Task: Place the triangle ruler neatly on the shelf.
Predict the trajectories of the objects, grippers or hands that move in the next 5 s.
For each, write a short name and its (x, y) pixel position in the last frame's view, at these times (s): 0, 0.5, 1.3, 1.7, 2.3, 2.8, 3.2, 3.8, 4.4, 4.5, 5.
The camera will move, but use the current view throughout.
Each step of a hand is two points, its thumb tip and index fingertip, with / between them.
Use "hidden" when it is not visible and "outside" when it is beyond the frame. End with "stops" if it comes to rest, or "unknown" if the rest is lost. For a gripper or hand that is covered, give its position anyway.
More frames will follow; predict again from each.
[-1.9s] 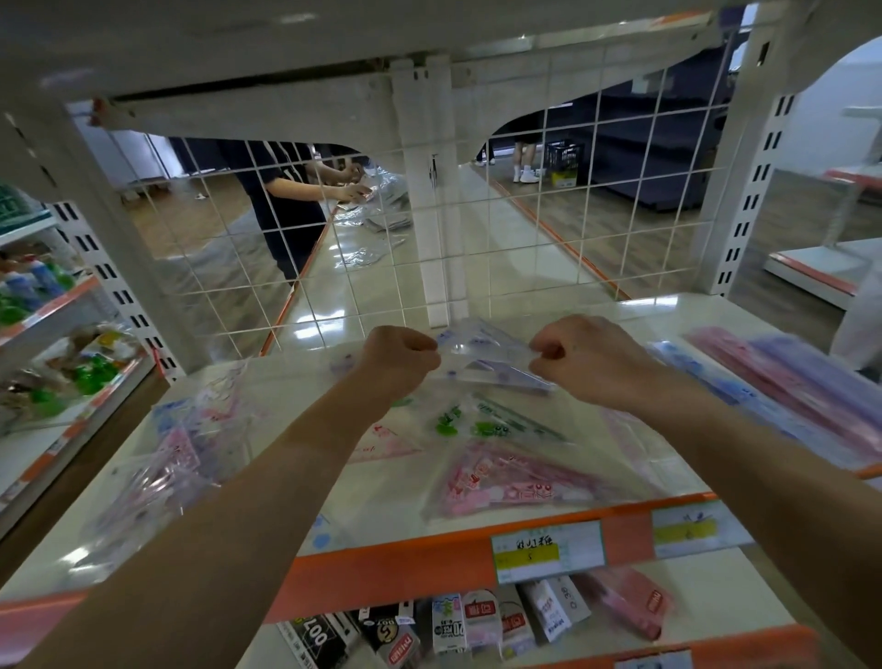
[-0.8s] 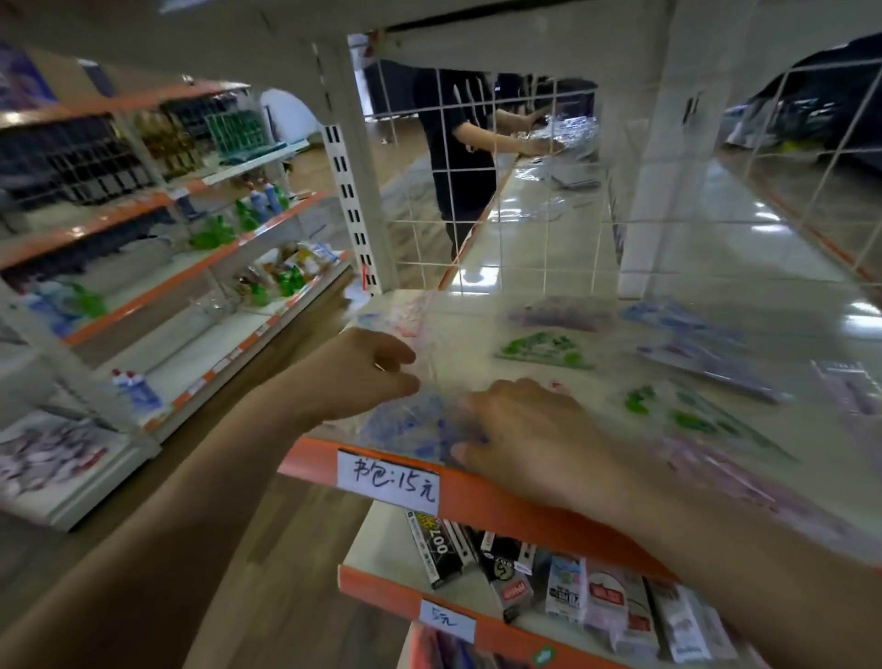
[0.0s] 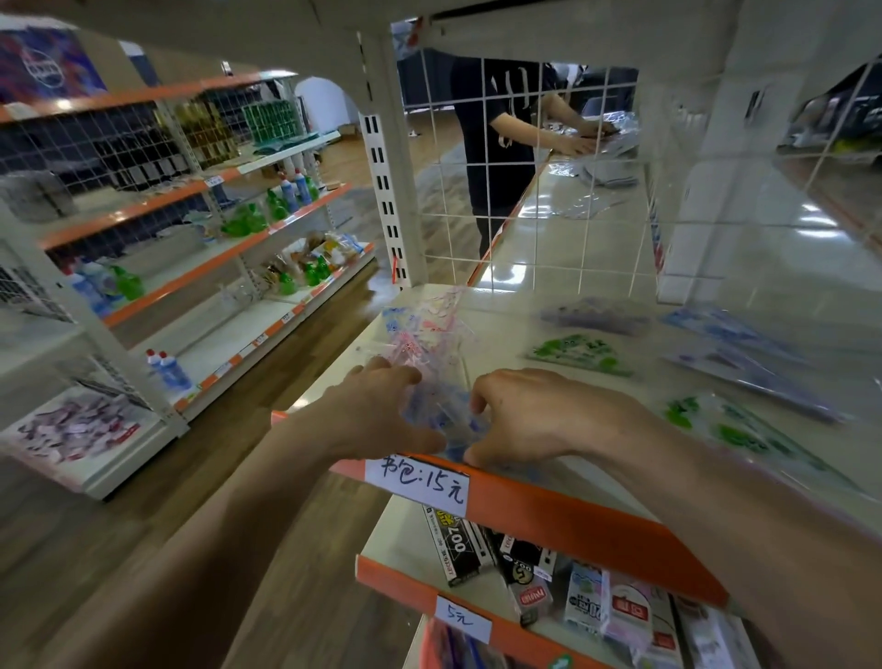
blue patterned triangle ruler packets: (441, 414) (449, 418) (456, 424) (459, 425) (457, 427) (451, 426) (450, 422) (437, 418) (415, 417) stops
small blue patterned triangle ruler: (586, 483) (586, 483) (540, 458) (503, 452) hidden hidden hidden hidden hidden hidden hidden
left hand: (448, 438)/(428, 370) (451, 444)/(441, 375) (452, 441)/(447, 380) (455, 441)/(451, 377) (455, 443)/(453, 380) (449, 438)/(447, 371) (449, 435)/(446, 369) (443, 399)/(441, 360) (426, 439)/(426, 383) (428, 453)/(433, 386) (436, 456)/(441, 379)
right hand: (461, 452)/(473, 417) (464, 445)/(483, 412) (524, 471)/(527, 413) (510, 437)/(522, 436) (513, 409)/(496, 382) (485, 405)/(480, 376) (477, 410)/(474, 372) (434, 423)/(440, 366) (467, 400)/(459, 393) (450, 406)/(446, 391) (428, 399)/(425, 380)

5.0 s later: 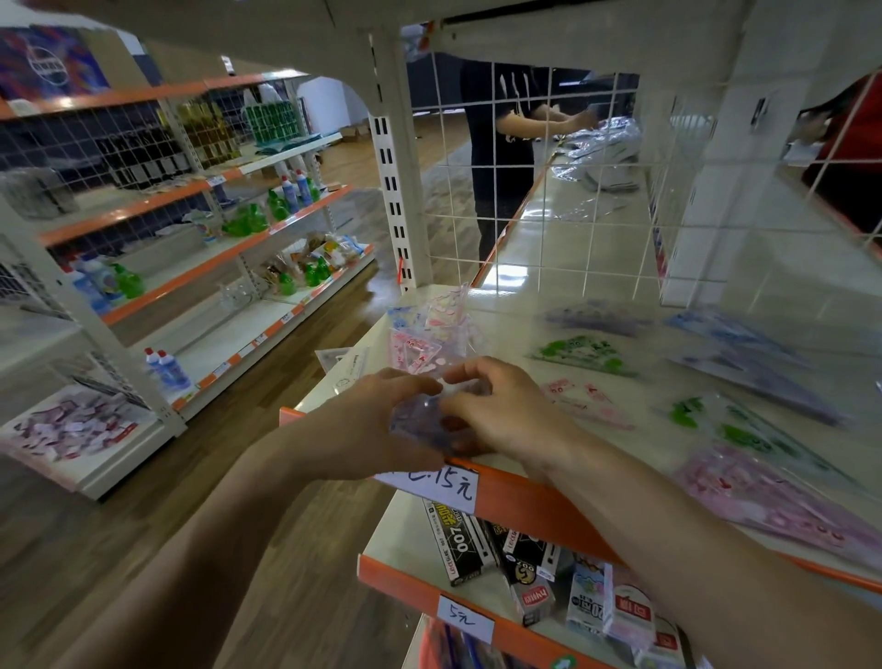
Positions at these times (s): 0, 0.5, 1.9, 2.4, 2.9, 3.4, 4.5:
long purple triangle ruler in clear sleeve: hidden (451, 353) (661, 355) (652, 358) (767, 351) (742, 354) (715, 336)
small clear purple triangle ruler: hidden hidden (548, 341) (519, 335) (568, 315) (563, 318) (592, 318)
left hand: (445, 453)/(450, 377) (411, 350)/(425, 343) (627, 376)/(632, 378) (581, 355)/(585, 357) (608, 323)/(625, 331) (559, 280)/(634, 320) (606, 332)/(611, 322)
right hand: (438, 396)/(435, 377) (497, 396)/(502, 352) (643, 380)/(635, 376) (696, 391)/(689, 365) (837, 363)/(827, 371) (753, 349)/(751, 343) (771, 350)/(780, 358)

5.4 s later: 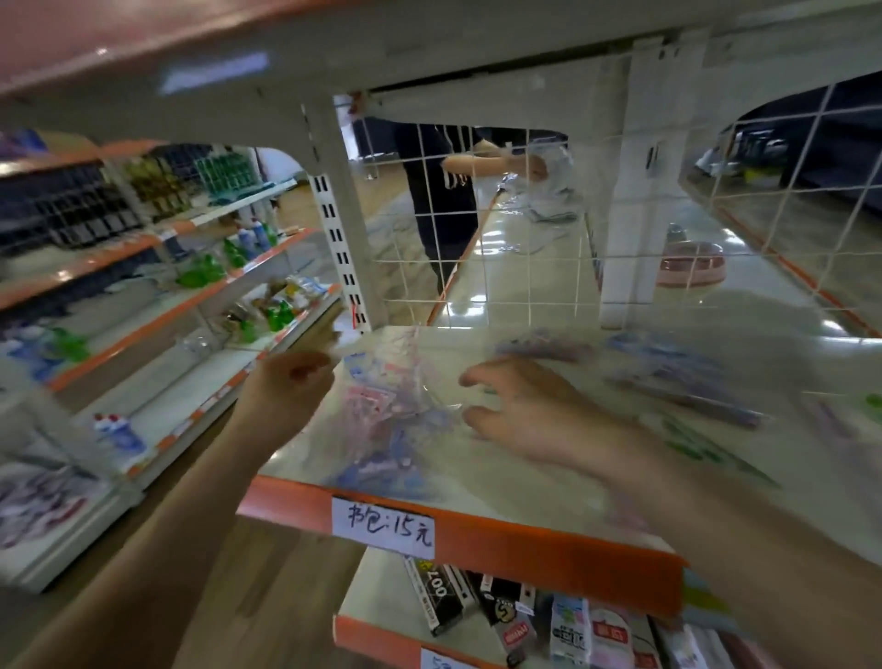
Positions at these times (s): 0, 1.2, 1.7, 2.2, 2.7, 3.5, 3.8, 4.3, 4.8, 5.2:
clear triangle ruler with blue print: (372, 368) (372, 368) (361, 371) (352, 373) (351, 375) (338, 358) (298, 334) (346, 359) (527, 305) (586, 317)
small pink patterned triangle ruler: hidden hidden hidden hidden hidden hidden (274, 311) (330, 311) (493, 339) (540, 345)
left hand: (334, 367)/(332, 362) (376, 347)/(352, 342) (409, 337)/(379, 345) (367, 349)/(345, 344) (372, 347)/(352, 356) (315, 319)/(320, 335) (255, 299)/(267, 304) (301, 292)/(311, 290) (477, 286)/(489, 290) (539, 304)/(543, 315)
right hand: (460, 402)/(454, 371) (361, 422)/(365, 407) (365, 421)/(368, 417) (362, 418)/(366, 410) (363, 421)/(366, 407) (364, 422)/(359, 398) (362, 418)/(359, 389) (361, 384)/(355, 396) (551, 287)/(572, 335) (647, 334)/(632, 307)

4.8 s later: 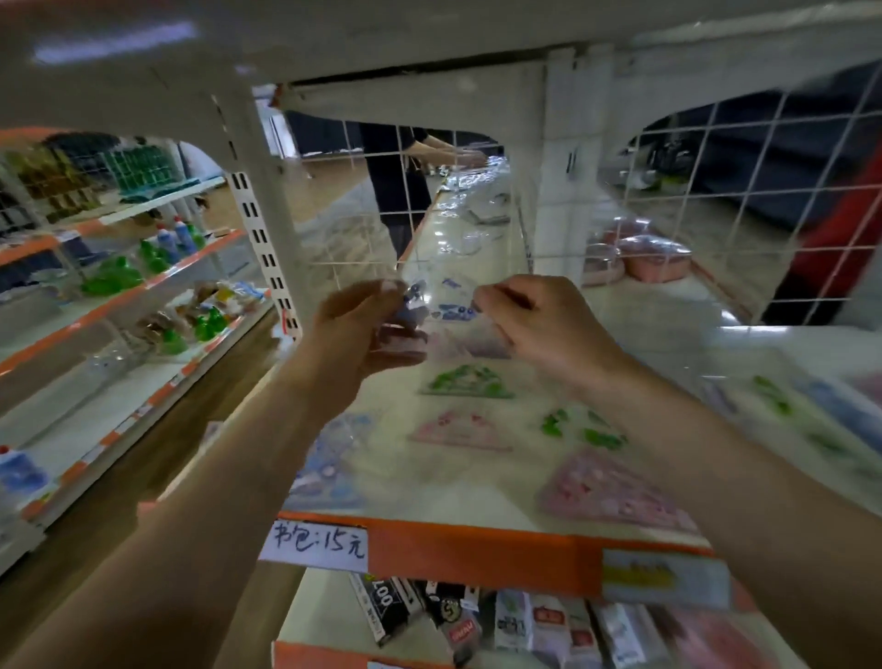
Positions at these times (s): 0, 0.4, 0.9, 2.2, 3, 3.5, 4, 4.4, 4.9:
clear triangle ruler with blue print: (448, 303) (507, 313) (584, 295) (578, 334) hidden hidden (579, 344) stops
small pink patterned triangle ruler: (420, 339) (467, 343) (481, 338) (513, 306) (505, 302) (445, 370) (457, 414) (457, 426) (452, 426)
left hand: (402, 286)/(414, 290) (464, 303)/(468, 313) (478, 305)/(482, 303) (495, 307)/(501, 295) (507, 296)/(512, 304) (452, 346)/(459, 349) (433, 391)/(443, 389) (454, 440)/(444, 395) (454, 416)/(448, 377)
right hand: (473, 286)/(495, 332) (564, 328)/(551, 303) (650, 310)/(655, 319) (628, 323)/(630, 344) (535, 337)/(533, 342) (519, 324)/(518, 270) (488, 403)/(509, 408) (475, 431)/(486, 428) (521, 382)/(513, 379)

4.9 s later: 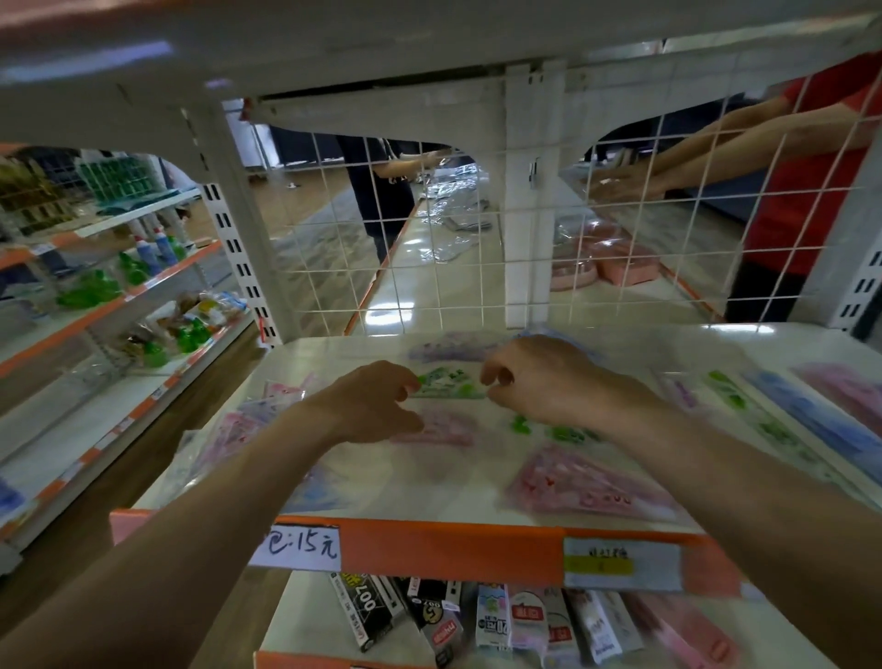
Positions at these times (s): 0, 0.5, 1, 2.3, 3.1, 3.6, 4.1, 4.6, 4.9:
bunch of pink triangle ruler packets: (241, 428) (241, 428) (259, 419) (220, 393) (271, 376) (318, 390) (314, 395) (322, 372) (313, 372)
small clear purple triangle ruler: hidden hidden hidden (291, 396) (370, 336) (375, 366) (379, 370) (424, 342) (410, 350)
left hand: (427, 418)/(423, 381) (258, 416)/(257, 392) (256, 420)/(232, 415) (212, 391)/(224, 387) (265, 364)/(290, 364) (322, 379)/(335, 373) (321, 383)/(338, 373) (335, 353)/(341, 345) (326, 357)/(331, 350)
right hand: (490, 383)/(484, 381) (350, 431)/(345, 413) (260, 427)/(306, 406) (341, 368)/(333, 374) (407, 322)/(400, 322) (408, 370)/(401, 360) (403, 373)/(405, 349) (459, 333)/(452, 333) (432, 364)/(434, 364)

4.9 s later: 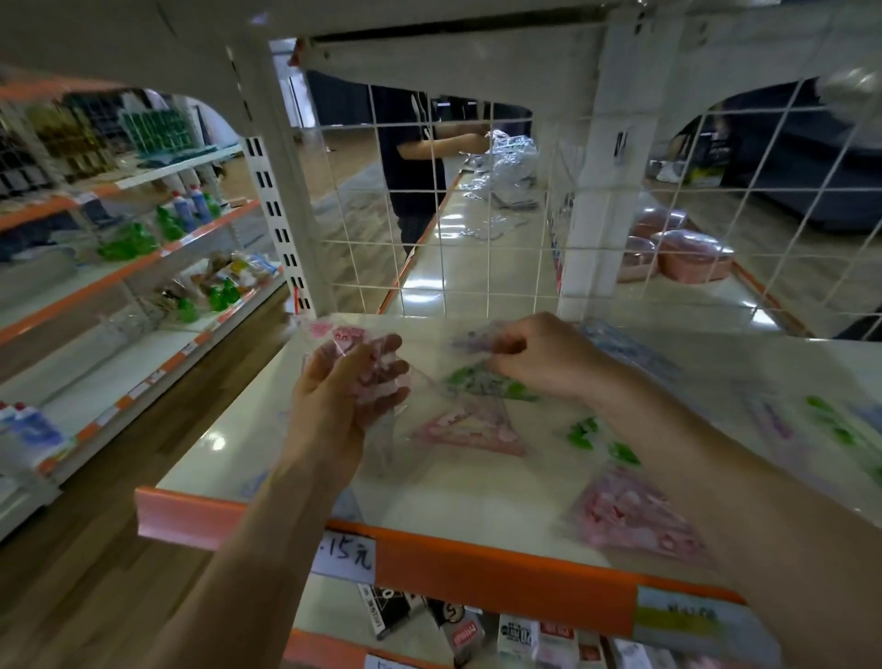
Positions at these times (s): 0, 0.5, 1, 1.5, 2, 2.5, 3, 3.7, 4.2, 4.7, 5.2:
small pink patterned triangle ruler: (471, 430) (471, 430) (474, 432) (484, 428) (490, 426) (490, 426) (479, 429) (461, 445) (465, 455) stops
bunch of pink triangle ruler packets: (356, 359) (359, 357) (363, 358) (360, 357) (364, 356) (365, 355) (365, 354) (365, 355) (361, 353) (372, 346) (378, 349)
small clear purple triangle ruler: (469, 345) (462, 358) (448, 366) (447, 364) (498, 326) (471, 350) (471, 350) (471, 350) (471, 350) hidden hidden
left hand: (369, 341)/(375, 334) (377, 341)/(386, 337) (379, 340)/(385, 330) (378, 342)/(386, 330) (381, 340)/(385, 334) (377, 338)/(381, 334) (377, 338)/(384, 328) (375, 337)/(382, 328) (378, 338)/(385, 330) (386, 339)/(398, 330) (389, 340)/(400, 335)
right hand: (483, 358)/(483, 358) (437, 396)/(467, 337) (464, 403)/(484, 383) (498, 371)/(502, 376) (533, 314)/(530, 327) (502, 376)/(483, 374) (497, 437)/(486, 428) (454, 453)/(445, 421) (475, 377)/(460, 350) (447, 319)/(437, 329) (422, 364)/(435, 384)

